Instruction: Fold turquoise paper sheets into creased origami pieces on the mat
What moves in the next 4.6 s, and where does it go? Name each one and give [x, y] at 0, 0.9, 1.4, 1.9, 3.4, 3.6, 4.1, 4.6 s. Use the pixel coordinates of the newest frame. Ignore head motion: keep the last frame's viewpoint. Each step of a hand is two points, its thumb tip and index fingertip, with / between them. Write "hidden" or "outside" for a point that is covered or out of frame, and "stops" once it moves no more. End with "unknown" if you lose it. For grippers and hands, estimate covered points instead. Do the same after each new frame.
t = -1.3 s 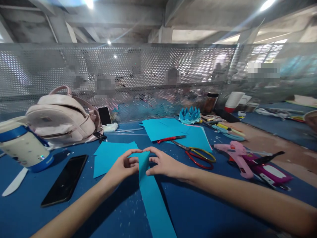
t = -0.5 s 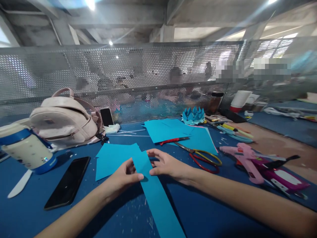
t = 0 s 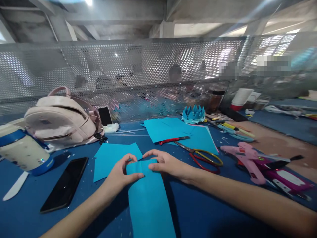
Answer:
turquoise paper sheet with a centre crease: [150, 202] [143, 196] [156, 178] [155, 187] [153, 190] [153, 190] [154, 190] [151, 187]
left hand: [144, 172]/[137, 163] [139, 168]/[139, 170] [133, 165]/[129, 156] [134, 176]/[137, 163] [141, 205]/[151, 192] [141, 205]/[151, 193] [140, 204]/[151, 195] [155, 223]/[158, 202]
right hand: [147, 169]/[143, 159] [140, 169]/[141, 174] [148, 165]/[151, 163] [157, 186]/[148, 168] [159, 190]/[156, 184] [159, 189]/[156, 184] [159, 190]/[157, 184] [156, 191]/[153, 184]

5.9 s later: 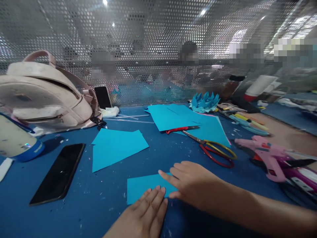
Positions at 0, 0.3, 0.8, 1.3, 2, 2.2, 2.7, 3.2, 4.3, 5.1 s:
turquoise paper sheet with a centre crease: [156, 183] [163, 184] [170, 187] [170, 189] [152, 194] [164, 218] [155, 204] [149, 197] stops
left hand: [162, 223]/[169, 201] [170, 237]/[170, 202] [154, 208]/[162, 185] [138, 182]/[154, 169] [148, 176]/[148, 175] [152, 184]/[151, 170] [145, 170]/[141, 171] [143, 169]/[141, 172] [145, 167]/[143, 170] [143, 167]/[142, 169]
right hand: [169, 195]/[160, 174] [197, 184]/[189, 171] [182, 185]/[177, 168] [175, 174]/[180, 174] outside/[164, 221] [151, 175]/[148, 163] [146, 172]/[145, 174] [144, 170]/[144, 175] stops

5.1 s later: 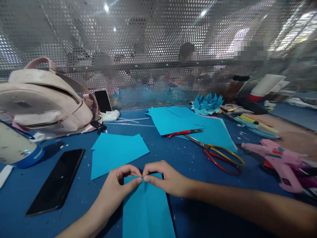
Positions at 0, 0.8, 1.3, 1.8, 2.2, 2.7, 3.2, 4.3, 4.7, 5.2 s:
turquoise paper sheet with a centre crease: [147, 210] [148, 206] [149, 201] [147, 200] [150, 200] [150, 199] [146, 198] [150, 199] [149, 193] [147, 188]
left hand: [142, 176]/[142, 178] [137, 172]/[130, 177] [137, 170]/[131, 174] [139, 174]/[132, 178] [137, 171]/[132, 176] [137, 173]/[126, 183] [136, 170]/[127, 178] [140, 175]/[122, 185] [139, 176]/[127, 182] [141, 179]/[132, 181]
right hand: [144, 178]/[145, 184] [143, 174]/[148, 170] [145, 166]/[150, 166] [147, 165]/[148, 163] [146, 167]/[144, 161] [147, 167]/[141, 160] [147, 169]/[151, 173] [148, 165]/[143, 167] [147, 167]/[143, 167] [148, 164]/[141, 160]

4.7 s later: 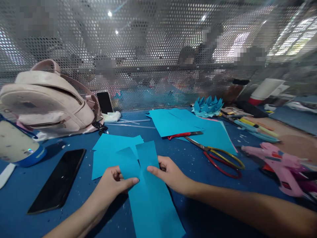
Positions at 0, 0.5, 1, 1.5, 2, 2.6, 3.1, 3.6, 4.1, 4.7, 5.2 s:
turquoise paper sheet with a centre crease: [150, 194] [147, 188] [148, 189] [146, 185] [143, 175] [141, 171] [142, 173] [141, 173] [139, 169] [139, 167] [140, 166]
left hand: [139, 176]/[128, 183] [142, 180]/[133, 181] [141, 176]/[130, 180] [141, 177]/[125, 185] [140, 174]/[135, 176] [142, 177]/[134, 182] [141, 174]/[128, 182] [142, 174]/[129, 180] [140, 174]/[128, 183] [145, 180]/[136, 187] [148, 187]/[137, 190]
right hand: [147, 168]/[144, 168] [149, 164]/[141, 161] [148, 164]/[147, 167] [148, 166]/[146, 169] [149, 165]/[140, 159] [148, 163]/[142, 158] [149, 163]/[141, 156] [149, 162]/[142, 155] [147, 163]/[144, 160] [151, 155]/[148, 150] [153, 156]/[146, 156]

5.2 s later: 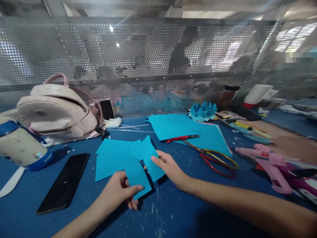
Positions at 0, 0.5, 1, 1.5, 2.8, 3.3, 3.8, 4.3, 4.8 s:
turquoise paper sheet with a centre crease: [140, 168] [144, 170] [159, 150] [162, 149] [119, 150] stops
turquoise paper sheet: [109, 160] [109, 160] [122, 155] [123, 155] [120, 151] [171, 217] [163, 207] [165, 207] [160, 205]
left hand: [147, 185]/[137, 189] [143, 181]/[141, 194] [119, 163]/[118, 148] [117, 163]/[113, 144] [124, 179]/[132, 179] [131, 192]/[144, 180] [138, 191]/[145, 190] [148, 225]/[158, 204] [136, 214]/[156, 206]
right hand: [151, 156]/[145, 157] [144, 176]/[142, 168] [173, 153]/[160, 140] [178, 150]/[163, 137] [157, 158]/[148, 137] [173, 200]/[172, 186] [174, 186]/[172, 186] [184, 225]/[164, 201] [183, 216]/[164, 203]

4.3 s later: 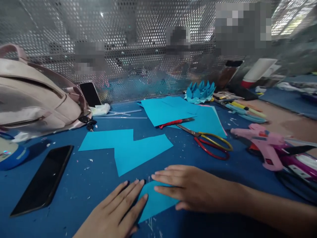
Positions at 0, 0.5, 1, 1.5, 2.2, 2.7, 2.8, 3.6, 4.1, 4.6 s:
turquoise paper sheet: [155, 200] [148, 198] [147, 199] [147, 199] [147, 198] [147, 198] [147, 198] [154, 206] [163, 204] [172, 201]
left hand: [137, 217]/[149, 194] [122, 209]/[146, 198] [128, 217]/[146, 201] [129, 224]/[145, 203] [129, 228]/[145, 204] [129, 223]/[144, 203] [128, 225]/[145, 205] [134, 224]/[153, 215] [156, 230]/[171, 212] [155, 227]/[170, 207]
right hand: [176, 213]/[155, 191] [175, 206]/[155, 193] [174, 198]/[154, 193] [174, 199]/[156, 194] [173, 197]/[157, 193] [173, 197]/[157, 193] [173, 198]/[157, 192] [175, 199]/[157, 198] [193, 193]/[173, 188] [195, 208]/[172, 185]

